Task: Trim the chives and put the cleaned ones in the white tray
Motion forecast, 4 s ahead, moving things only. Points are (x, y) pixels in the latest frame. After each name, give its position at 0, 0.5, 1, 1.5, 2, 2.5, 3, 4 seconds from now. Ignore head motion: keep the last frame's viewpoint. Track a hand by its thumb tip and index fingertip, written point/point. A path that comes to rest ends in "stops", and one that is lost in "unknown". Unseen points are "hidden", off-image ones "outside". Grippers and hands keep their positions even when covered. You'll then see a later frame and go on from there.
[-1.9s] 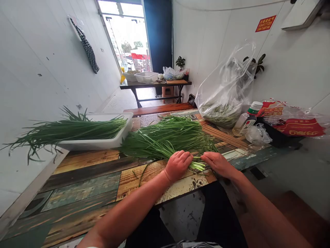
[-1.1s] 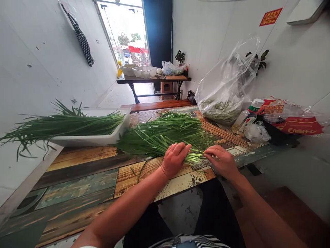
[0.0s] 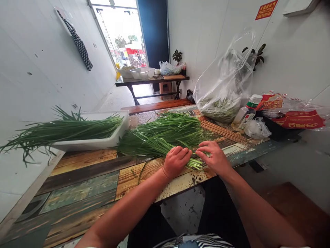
right hand: (197, 152)/(196, 153) (196, 152)/(194, 155) (201, 147)/(199, 148) (206, 148)/(204, 149) (202, 149)/(201, 154) (202, 151)/(202, 154) (205, 147)/(206, 150) (205, 134)/(203, 133)

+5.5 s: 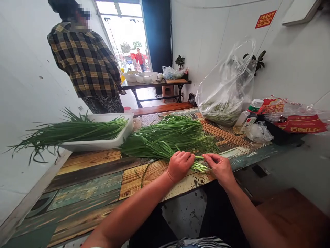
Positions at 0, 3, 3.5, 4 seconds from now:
bunch of green chives: (170, 152) hidden (92, 128) (93, 127)
right hand: (204, 155)/(202, 156) (175, 148)/(172, 140) stops

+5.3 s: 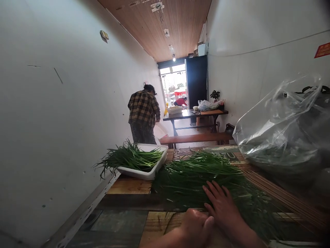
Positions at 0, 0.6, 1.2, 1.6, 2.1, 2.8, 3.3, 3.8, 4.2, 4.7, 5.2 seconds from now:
bunch of green chives: hidden hidden hidden hidden (198, 206) (207, 220) (205, 217) (204, 211) (204, 211) (202, 215) (196, 209)
left hand: (210, 218)/(206, 233) (205, 208)/(201, 228) (201, 198)/(203, 213) (202, 200)/(206, 211) (233, 225)/(235, 214) (237, 232)/(241, 230) (239, 237)/(239, 234) (236, 232)/(235, 235) (227, 224)/(231, 227) (234, 230)/(237, 228) (223, 215)/(225, 214)
right hand: (207, 202)/(202, 188) (213, 194)/(208, 189) (252, 198)/(248, 194) (252, 201)/(249, 193) (264, 236)/(261, 230) outside/(259, 243) (248, 243)/(247, 238) (256, 243)/(255, 244) (263, 230)/(256, 213) (253, 230)/(248, 229) (252, 228)/(253, 232)

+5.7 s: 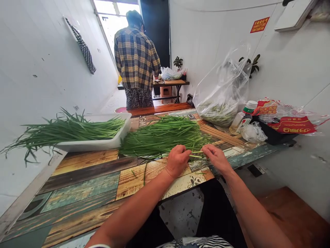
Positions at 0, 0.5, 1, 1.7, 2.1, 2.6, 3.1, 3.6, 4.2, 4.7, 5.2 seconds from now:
bunch of green chives: (168, 154) (169, 154) (169, 153) (166, 149) (162, 147) (168, 154) (168, 153) (168, 154) (164, 150) (169, 153) (169, 154)
left hand: (189, 153)/(191, 153) (191, 154)/(193, 148) (189, 154)/(191, 154) (180, 146)/(183, 144) (175, 144)/(177, 142) (188, 154)/(191, 152) (186, 152)/(188, 154) (189, 153)/(190, 153) (179, 147)/(183, 143) (189, 153)/(194, 150) (192, 155)/(191, 156)
right hand: (202, 149)/(201, 153) (198, 152)/(197, 153) (198, 153)/(194, 150) (203, 141)/(206, 147) (204, 142)/(202, 142) (203, 150)/(203, 152) (206, 147)/(210, 155) (197, 153)/(201, 160) (203, 140)/(202, 141) (201, 147)/(200, 149) (199, 152)/(200, 155)

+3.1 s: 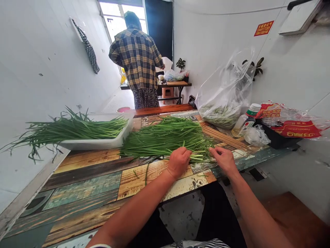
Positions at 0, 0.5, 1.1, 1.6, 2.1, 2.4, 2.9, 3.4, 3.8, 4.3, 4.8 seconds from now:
left hand: (188, 154)/(190, 155) (191, 155)/(192, 154) (182, 148)/(185, 144) (192, 155)/(196, 152) (194, 157)/(193, 157) (192, 156)/(191, 157) (185, 150)/(188, 150) (190, 153)/(193, 152) (194, 155)/(196, 154) (187, 155)/(192, 153) (185, 156)/(191, 151)
right hand: (209, 149)/(212, 157) (199, 155)/(203, 162) (206, 142)/(205, 142) (203, 149)/(202, 151) (202, 154)/(202, 157) (210, 149)/(206, 146) (204, 145)/(203, 146) (202, 149)/(201, 152) (199, 153)/(198, 156) (208, 148)/(210, 151) (201, 149)/(200, 152)

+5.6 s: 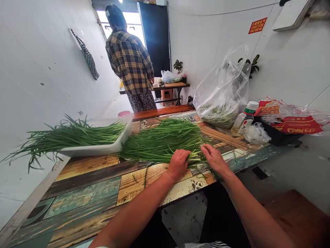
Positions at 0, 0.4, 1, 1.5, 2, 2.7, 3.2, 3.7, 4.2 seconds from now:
left hand: (185, 159)/(191, 155) (182, 155)/(187, 152) (185, 156)/(189, 153) (182, 151)/(186, 148) (185, 154)/(188, 153) (182, 150)/(181, 147) (186, 159)/(194, 153) (188, 158)/(193, 154) (181, 157)/(189, 153)
right hand: (200, 148)/(199, 153) (202, 142)/(203, 145) (204, 150)/(203, 149) (205, 152)/(204, 151) (206, 154)/(203, 153) (205, 153)/(203, 152) (203, 149)/(202, 149) (195, 156)/(195, 154) (205, 149)/(205, 143)

